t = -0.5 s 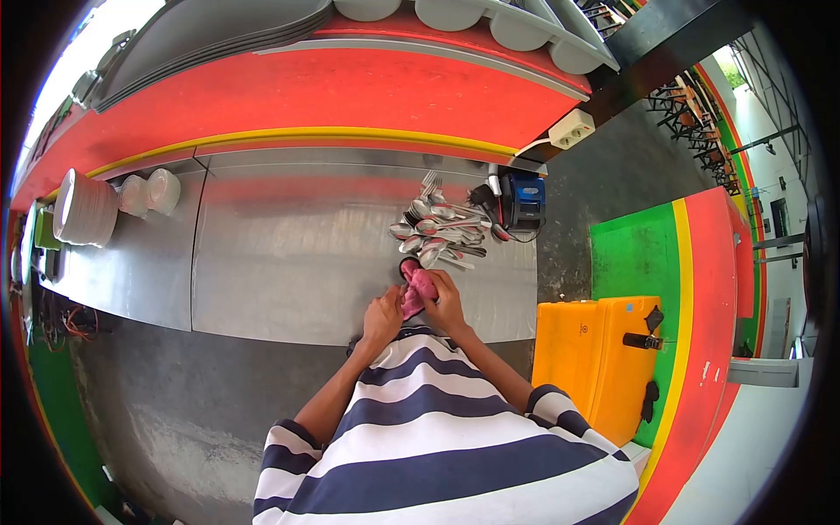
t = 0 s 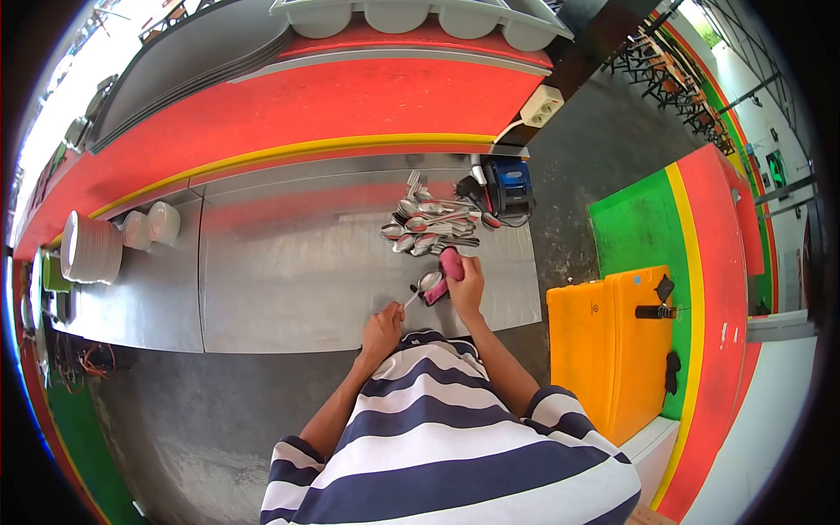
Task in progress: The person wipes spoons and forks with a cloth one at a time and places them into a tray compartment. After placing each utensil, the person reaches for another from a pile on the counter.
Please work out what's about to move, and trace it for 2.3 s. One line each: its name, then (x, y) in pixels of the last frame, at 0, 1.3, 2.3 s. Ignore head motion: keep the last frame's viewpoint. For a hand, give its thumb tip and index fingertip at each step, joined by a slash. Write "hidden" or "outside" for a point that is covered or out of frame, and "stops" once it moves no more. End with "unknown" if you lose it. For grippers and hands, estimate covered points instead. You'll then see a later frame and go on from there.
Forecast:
pink cloth: (445, 273) (489, 301) (402, 306)
metal spoon: (423, 287) (428, 307) (404, 299)
left hand: (401, 309)/(398, 317) (415, 334)/(409, 356) (393, 323)/(394, 343)
right hand: (449, 270)/(458, 259) (499, 298)/(500, 295) (407, 312)/(410, 295)

